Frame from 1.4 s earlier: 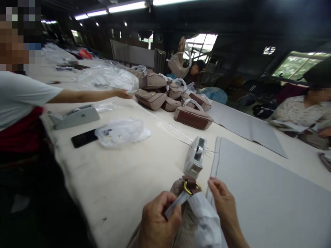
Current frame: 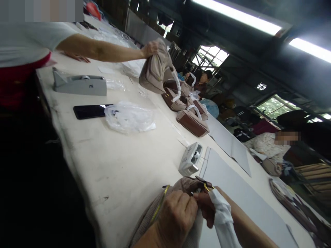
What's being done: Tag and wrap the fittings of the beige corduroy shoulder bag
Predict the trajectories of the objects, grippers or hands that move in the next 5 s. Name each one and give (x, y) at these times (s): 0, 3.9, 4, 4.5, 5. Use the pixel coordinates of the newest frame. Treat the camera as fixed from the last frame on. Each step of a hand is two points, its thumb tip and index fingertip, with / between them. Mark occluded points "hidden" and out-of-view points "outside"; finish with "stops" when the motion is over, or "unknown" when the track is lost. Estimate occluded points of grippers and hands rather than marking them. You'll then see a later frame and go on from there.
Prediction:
beige corduroy shoulder bag: (168, 217) hidden (165, 197) (162, 211) (166, 209)
small white wrapping paper: hidden (135, 127) (168, 150) (166, 176) (173, 172)
left hand: (191, 199)/(193, 208) (144, 129)/(143, 129) (163, 147)/(162, 148) (168, 174)/(165, 175) (176, 171)/(170, 172)

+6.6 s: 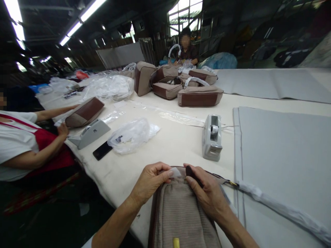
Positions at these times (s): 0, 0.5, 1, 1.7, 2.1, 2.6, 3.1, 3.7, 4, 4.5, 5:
beige corduroy shoulder bag: (181, 215) (183, 214) (182, 216) (180, 216) (178, 215) (176, 214) (176, 214) (174, 214) (176, 214) stops
small white wrapping paper: (175, 173) (177, 171) (181, 174) (178, 167) (179, 166) (177, 167) (178, 168) (178, 169) (178, 170) (181, 166) (176, 166)
left hand: (174, 171)/(173, 173) (173, 170)/(175, 172) (181, 177)/(182, 178) (185, 173)/(183, 170) (184, 168)/(182, 172) (181, 167)/(178, 170) (180, 170)/(180, 168) (182, 167)/(179, 171) (181, 170)/(181, 171) (185, 166)/(184, 168) (181, 170)/(180, 170)
right hand: (188, 177)/(183, 168) (186, 178)/(176, 168) (189, 178)/(183, 159) (186, 174)/(188, 182) (183, 174)/(186, 180) (182, 175)/(181, 176) (180, 173)/(180, 176) (186, 177)/(181, 172) (184, 172)/(180, 172) (187, 168)/(189, 175) (182, 171)/(182, 176)

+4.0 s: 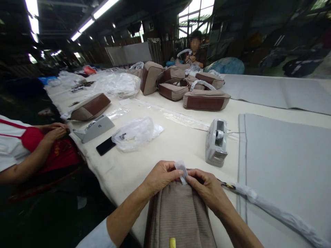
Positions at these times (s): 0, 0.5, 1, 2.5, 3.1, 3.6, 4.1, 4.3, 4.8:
beige corduroy shoulder bag: (178, 217) (179, 216) (179, 215) (180, 217) (181, 202) (181, 203) (184, 208) (182, 213) (180, 211)
small white wrapping paper: (182, 172) (185, 168) (180, 168) (175, 175) (178, 178) (178, 179) (182, 183) (185, 185) (176, 189)
piece of clear tape: hidden hidden hidden hidden hidden (223, 156) (223, 163) (194, 174) (182, 184)
left hand: (186, 173)/(185, 174) (190, 169)/(188, 171) (185, 173)/(184, 173) (181, 178)/(183, 176) (179, 178)/(176, 183) (179, 178)/(177, 183) (177, 183)/(180, 186) (179, 189)/(183, 189) (178, 193)/(183, 189)
right hand: (188, 175)/(184, 175) (192, 172)/(193, 179) (186, 174)/(186, 179) (185, 179)/(185, 186) (229, 149)/(229, 153) (223, 155)/(232, 161) (220, 164)/(223, 170) (197, 173)/(202, 182) (181, 183)/(189, 189)

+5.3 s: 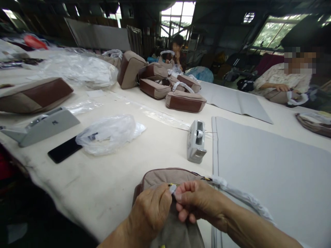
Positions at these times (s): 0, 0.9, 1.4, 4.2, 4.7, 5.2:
beige corduroy shoulder bag: (173, 220) (157, 227) (157, 228) hidden (127, 98) (127, 98)
left hand: (167, 197)/(172, 194) (165, 187)/(160, 194) (161, 181)/(155, 193) unknown
right hand: (176, 199)/(178, 196) (162, 195)/(171, 190) (164, 189)/(159, 189) unknown

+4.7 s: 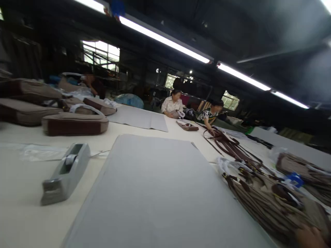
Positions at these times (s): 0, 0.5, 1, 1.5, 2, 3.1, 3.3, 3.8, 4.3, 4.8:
beige corduroy shoulder bag: (243, 219) outside outside hidden hidden hidden hidden hidden hidden hidden
coiled dark leather strap: hidden (196, 201) (90, 213) outside outside outside outside outside outside outside

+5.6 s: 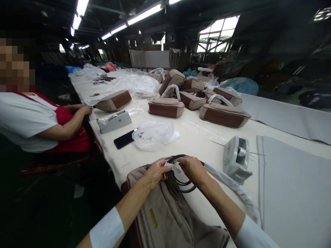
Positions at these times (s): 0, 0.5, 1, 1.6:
left hand: (175, 167)/(174, 162) (174, 166)/(173, 163) (175, 166)/(175, 164) (174, 171)/(176, 172)
right hand: (181, 164)/(178, 166) (177, 165)/(174, 164) (178, 163)/(180, 163) (185, 164)/(186, 168)

